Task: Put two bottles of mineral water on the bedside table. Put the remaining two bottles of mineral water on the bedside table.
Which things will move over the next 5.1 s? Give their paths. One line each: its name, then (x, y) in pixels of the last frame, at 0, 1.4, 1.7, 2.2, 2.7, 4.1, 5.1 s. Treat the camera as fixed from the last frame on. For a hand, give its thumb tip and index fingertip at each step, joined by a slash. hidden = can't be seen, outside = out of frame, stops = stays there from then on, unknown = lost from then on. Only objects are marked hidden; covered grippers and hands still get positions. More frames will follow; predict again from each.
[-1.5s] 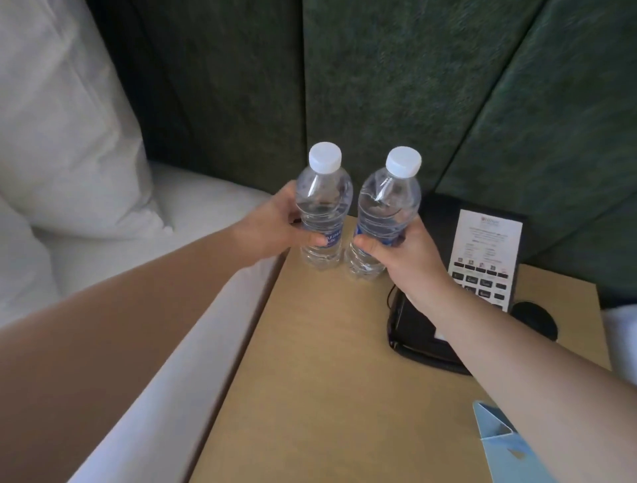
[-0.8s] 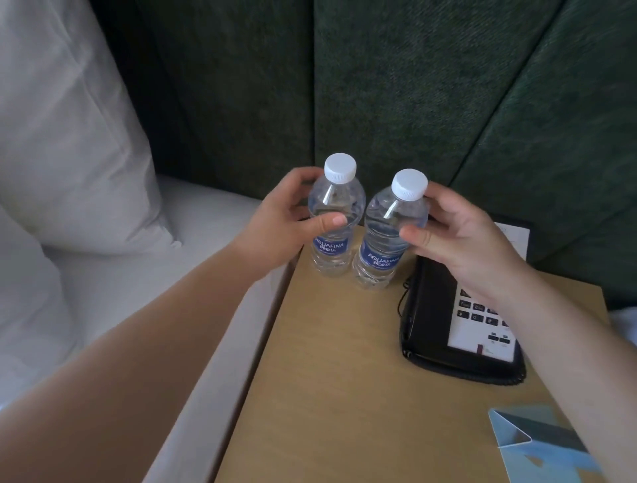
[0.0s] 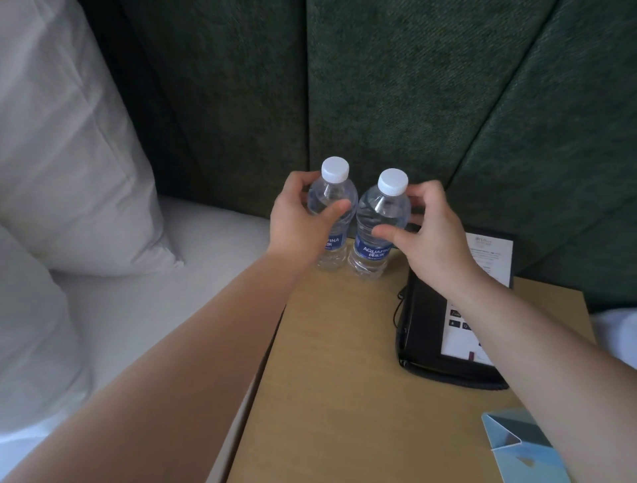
left hand: (345, 201)/(323, 178) (384, 127)/(320, 62) unknown
right hand: (371, 227)/(399, 193) (493, 141)/(544, 73) unknown

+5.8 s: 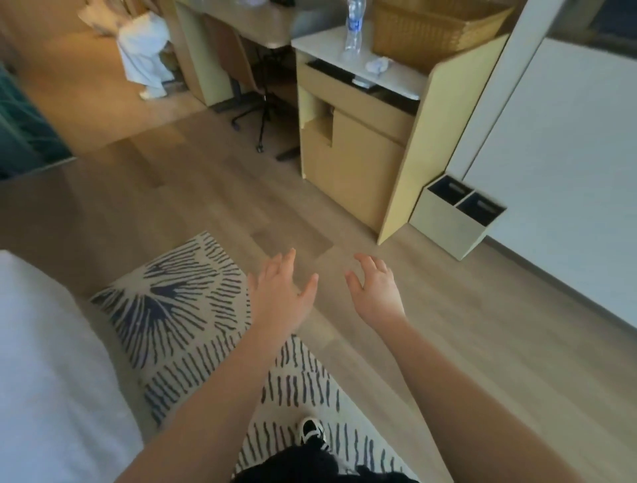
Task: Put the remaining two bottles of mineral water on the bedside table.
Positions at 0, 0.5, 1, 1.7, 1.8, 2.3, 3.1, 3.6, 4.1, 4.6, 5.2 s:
clear water bottle with blue label: hidden (355, 10) (355, 10) (355, 10) (355, 10) (355, 10) (357, 9) (344, 17) (339, 31) (320, 73) (319, 146)
clear water bottle with blue label: (354, 22) (354, 22) (354, 22) (354, 22) (354, 22) (354, 22) (358, 18) (345, 20) (321, 33) (278, 80) (249, 151)
left hand: (314, 271)/(290, 245) (291, 155)/(276, 142) (293, 69)/(282, 59) (310, 26)/(310, 18) (312, 19)/(313, 12) (330, 10)/(333, 1) outside (343, 3)/outside (333, 14)/(346, 13) (306, 51)/(326, 55) (300, 124)/(326, 130)
right hand: (349, 269)/(355, 254) (321, 153)/(328, 149) (315, 77)/(323, 76) (329, 37)/(340, 38) (331, 34)/(342, 35) (345, 17)/(366, 9) (350, 15)/outside (341, 15)/(354, 3) (325, 24)/(331, 22) (290, 71)/(280, 72) (267, 142)/(242, 146)

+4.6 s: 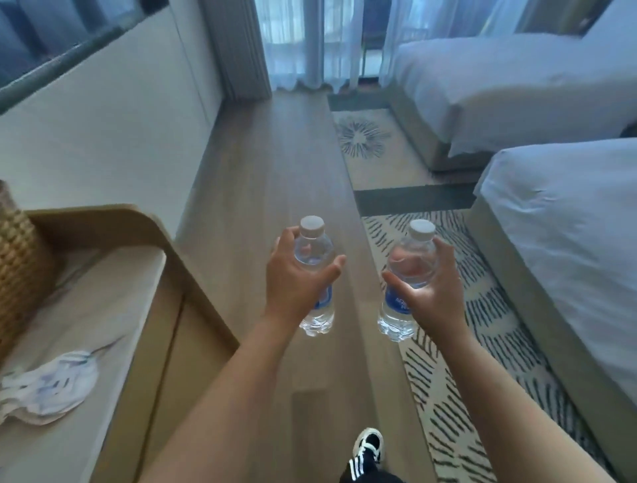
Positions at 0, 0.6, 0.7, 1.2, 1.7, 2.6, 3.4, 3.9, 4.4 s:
clear water bottle with blue label: (315, 275) (411, 170) (412, 158) (420, 94) (444, 72) (517, 45) (618, 39) outside outside
clear water bottle with blue label: (408, 280) (488, 176) (484, 162) (466, 96) (485, 73) (544, 44) outside outside outside
left hand: (344, 257)/(315, 236) (437, 152)/(416, 141) (435, 142)/(417, 130) (438, 79)/(426, 71) (460, 60)/(453, 52) (532, 34)/(529, 30) (636, 27)/(633, 25) outside outside
right hand: (382, 276)/(418, 242) (470, 168)/(502, 149) (467, 154)/(497, 136) (454, 87)/(479, 74) (475, 65)/(497, 55) (538, 36)/(561, 31) outside outside outside

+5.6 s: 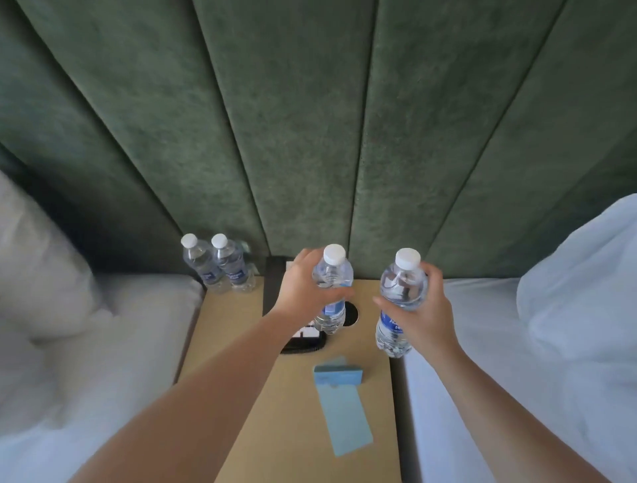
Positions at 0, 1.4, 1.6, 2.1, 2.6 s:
clear water bottle with blue label: (332, 289) (343, 271) (343, 271) (338, 266) (334, 265)
clear water bottle with blue label: (401, 302) (372, 273) (372, 273) (366, 269) (362, 265)
left hand: (351, 292)/(336, 263) (339, 268)/(338, 249) (345, 270)/(339, 241) (343, 264)/(336, 243) (336, 264)/(326, 247)
right hand: (374, 298)/(410, 267) (377, 274)/(379, 256) (377, 274)/(379, 256) (367, 268)/(371, 249) (364, 263)/(373, 247)

